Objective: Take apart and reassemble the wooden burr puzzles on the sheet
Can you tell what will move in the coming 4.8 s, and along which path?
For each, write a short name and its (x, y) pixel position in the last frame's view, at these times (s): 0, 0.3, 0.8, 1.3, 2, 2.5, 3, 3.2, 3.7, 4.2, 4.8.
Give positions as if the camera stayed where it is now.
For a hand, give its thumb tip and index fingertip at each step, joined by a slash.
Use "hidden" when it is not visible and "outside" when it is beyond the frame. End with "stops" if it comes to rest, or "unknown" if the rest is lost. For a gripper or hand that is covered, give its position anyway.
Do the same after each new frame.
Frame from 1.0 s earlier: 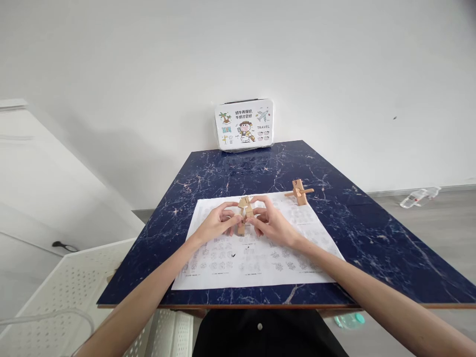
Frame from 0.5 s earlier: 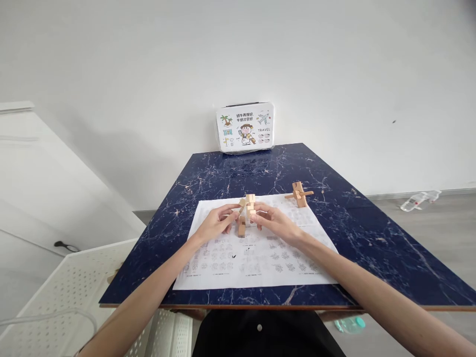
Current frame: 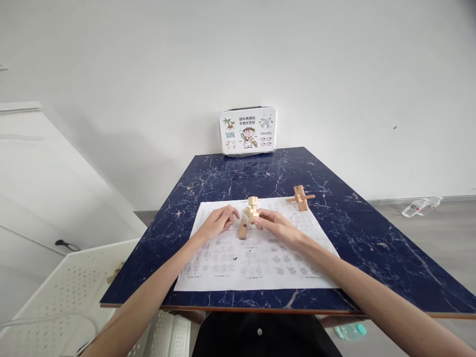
light wooden burr puzzle: (251, 210) (247, 231) (243, 227) (243, 213) (247, 214) (243, 217) (242, 217) (242, 219) (243, 217) (244, 217) (236, 209)
left hand: (234, 206)/(239, 220) (242, 223)/(235, 240) (241, 212)/(238, 231) (238, 208)/(244, 217) (247, 218)/(254, 219) (249, 227)/(252, 225) (248, 229)/(254, 213) (250, 230)/(254, 215) (247, 230)/(252, 209) (249, 231)/(254, 212) (237, 208)/(242, 204)
right hand: (252, 219)/(252, 225) (245, 245)/(248, 247) (248, 226)/(257, 241) (252, 222)/(252, 216) (252, 216)/(246, 210) (251, 216)/(248, 212) (253, 219)/(248, 213) (252, 221)/(247, 215) (252, 219)/(249, 214) (254, 219)/(251, 214) (246, 235)/(245, 211)

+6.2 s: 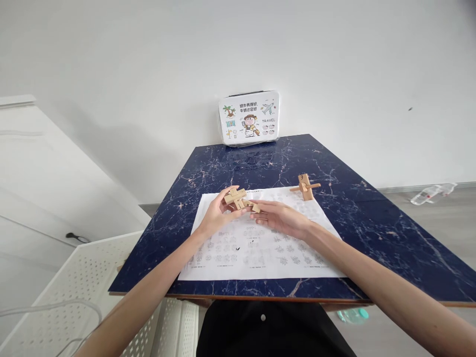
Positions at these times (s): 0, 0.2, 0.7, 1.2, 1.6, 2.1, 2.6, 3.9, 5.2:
light wooden burr puzzle: (236, 199) (234, 197) (238, 200) (237, 200) (236, 200) (240, 203) (243, 205) (245, 215) (271, 189)
left hand: (246, 211)/(239, 187) (244, 210)/(238, 187) (249, 216)/(243, 189) (248, 214)/(241, 189) (247, 212)/(240, 189) (249, 215)/(244, 191) (251, 218)/(246, 194) (254, 229)/(256, 204) (245, 208)/(242, 192)
right hand: (255, 206)/(244, 205) (254, 215)/(243, 205) (254, 208)/(246, 215) (259, 199)/(256, 210) (257, 205)/(250, 198) (250, 208)/(246, 215) (255, 208)/(253, 208) (250, 219)/(247, 215) (270, 189)/(273, 198)

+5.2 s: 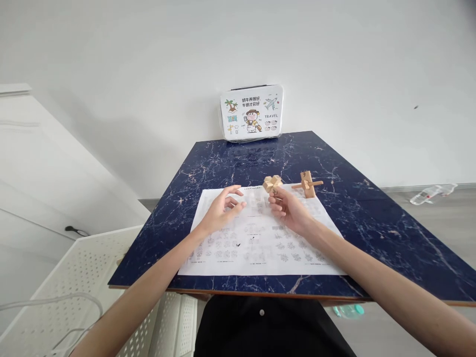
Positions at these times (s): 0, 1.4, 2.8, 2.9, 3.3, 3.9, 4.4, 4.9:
light wooden burr puzzle: (273, 185) (282, 176) stops
left hand: (245, 205)/(242, 188) (241, 217)/(247, 218) (240, 218)/(246, 218) (240, 217)/(246, 218) (239, 217)/(245, 218) stops
right hand: (272, 186)/(274, 194) (252, 205)/(260, 216) (252, 204)/(260, 216) (252, 204)/(260, 216) (252, 203)/(260, 215) (252, 202)/(260, 214) (282, 178)/(281, 189) (298, 180)/(295, 186)

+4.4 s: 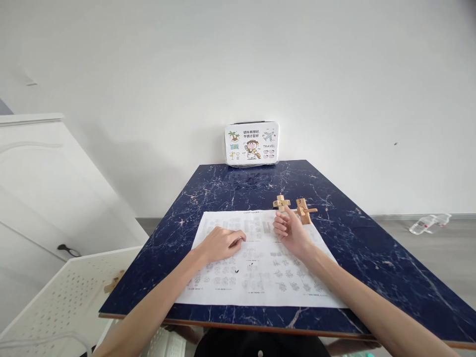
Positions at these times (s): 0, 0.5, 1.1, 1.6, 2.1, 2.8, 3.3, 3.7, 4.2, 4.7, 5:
brown flat-slat wooden cross puzzle: (303, 210) (302, 208) (292, 198) (247, 238) stops
left hand: (239, 240)/(244, 243) (239, 240)/(244, 243) (241, 235)/(245, 236) (254, 262)/(255, 219) (252, 261)/(253, 220) (251, 259)/(251, 221) (253, 263)/(253, 222) (253, 262)/(251, 223) (249, 253)/(248, 228) stops
right hand: (282, 204)/(281, 215) (297, 206)/(294, 213) (281, 204)/(279, 216) (252, 240)/(269, 257) (253, 235)/(260, 254) (255, 236)/(265, 255) (254, 242)/(253, 237) (255, 239)/(253, 240) (255, 238)/(253, 239) stops

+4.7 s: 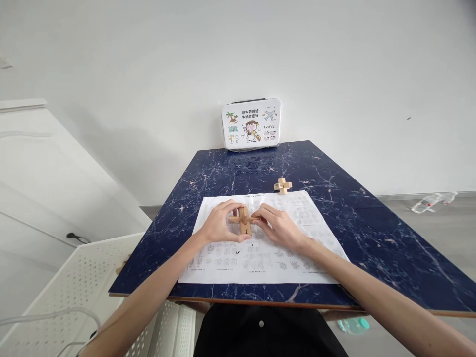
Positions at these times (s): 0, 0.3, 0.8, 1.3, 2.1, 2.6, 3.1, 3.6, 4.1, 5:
brown flat-slat wooden cross puzzle: (244, 220) (244, 220) (245, 219) (249, 224) (244, 213) (249, 222) (250, 221) (252, 208) (256, 222) (246, 224)
left hand: (249, 239)/(247, 210) (249, 239)/(248, 210) (250, 238)/(248, 208) (253, 244)/(252, 208) (248, 231)/(244, 200) (253, 245)/(246, 201) (250, 225)/(259, 208) (242, 209)/(243, 222) (245, 215)/(240, 214) (257, 236)/(259, 219)
right hand: (254, 219)/(253, 222) (255, 218)/(253, 220) (254, 213)/(253, 208) (253, 213)/(251, 205) (254, 218)/(251, 205) (257, 212)/(256, 214) (258, 211)/(257, 214) (270, 197)/(266, 203) (266, 205)/(270, 212) (257, 213)/(256, 215)

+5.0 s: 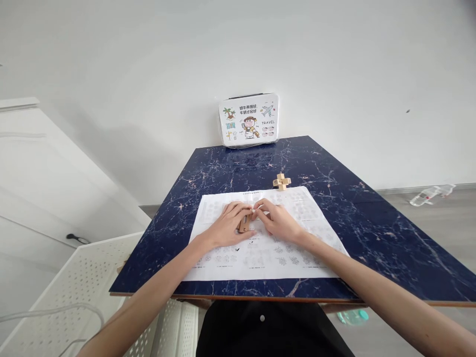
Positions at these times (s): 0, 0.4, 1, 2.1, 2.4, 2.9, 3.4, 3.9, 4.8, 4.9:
light wooden burr puzzle: (281, 181) (281, 181) (281, 182) (260, 193) (246, 209) (245, 210) (244, 212) (244, 207) (244, 213) (244, 211)
brown flat-slat wooden cross puzzle: (245, 221) (220, 204) (196, 204) (202, 205) stops
left hand: (257, 233)/(258, 216) (230, 205)/(225, 200) (231, 203)/(229, 197) (240, 204)/(242, 202) (237, 205)/(252, 207) (238, 215)/(249, 205) (236, 211)/(251, 203) (249, 220)/(244, 199) (247, 228)/(245, 202) (246, 226)/(244, 200)
right hand: (256, 210)/(255, 212) (263, 208)/(261, 209) (277, 190)/(283, 180) (268, 191)/(267, 190) (255, 211)/(251, 205) (255, 212)/(249, 208) (252, 215)/(247, 211) (252, 212)/(249, 209) (252, 216)/(255, 230) (252, 215)/(251, 226)

